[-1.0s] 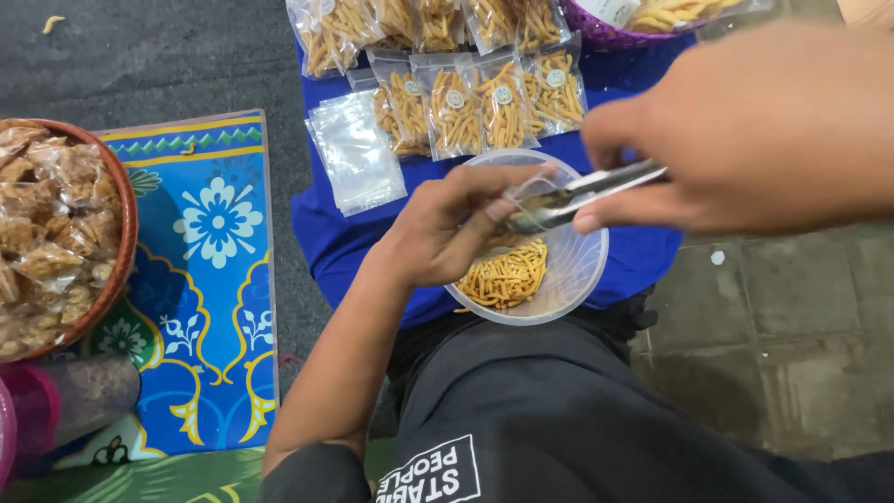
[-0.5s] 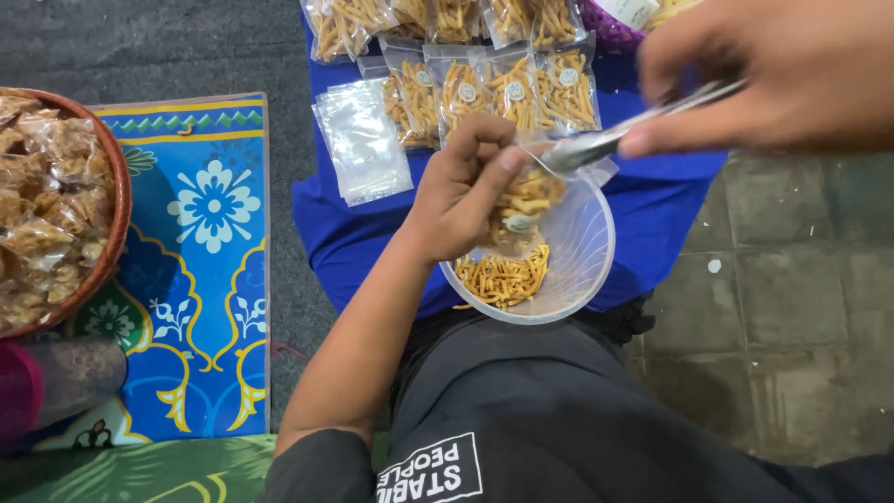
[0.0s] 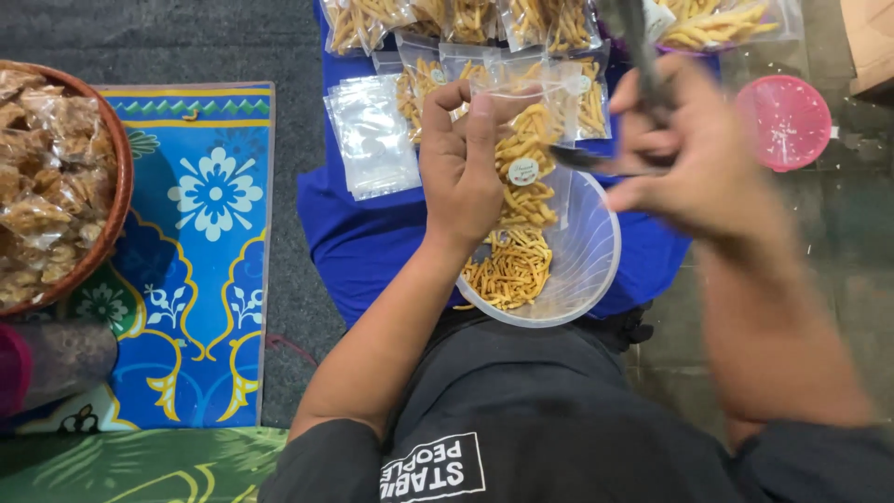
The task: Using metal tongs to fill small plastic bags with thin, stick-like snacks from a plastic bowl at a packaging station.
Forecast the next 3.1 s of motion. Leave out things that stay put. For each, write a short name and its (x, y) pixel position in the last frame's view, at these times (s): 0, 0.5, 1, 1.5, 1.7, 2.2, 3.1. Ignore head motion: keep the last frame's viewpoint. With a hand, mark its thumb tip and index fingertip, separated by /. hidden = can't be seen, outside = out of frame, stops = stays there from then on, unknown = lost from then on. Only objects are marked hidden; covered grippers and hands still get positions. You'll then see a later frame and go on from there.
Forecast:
metal tongs: (640, 95) (656, 94) (719, 80) (731, 82) (733, 85) (714, 99) (722, 45)
small clear bag of stick snacks: (528, 162) (575, 118) (572, 138) (564, 171) (564, 161) (560, 171) (642, 96)
left hand: (485, 108)/(486, 100) (572, 153)/(548, 96) (572, 190)/(564, 127) (564, 151)/(566, 116) (553, 141)/(558, 126) (567, 148)/(567, 136) (450, 125)/(436, 95)
right hand: (608, 203)/(626, 108) (561, 161)/(605, 120) (602, 132)/(698, 105) (603, 131)/(693, 118) (600, 133)/(688, 123) (583, 143)/(670, 135) (669, 56)/(715, 52)

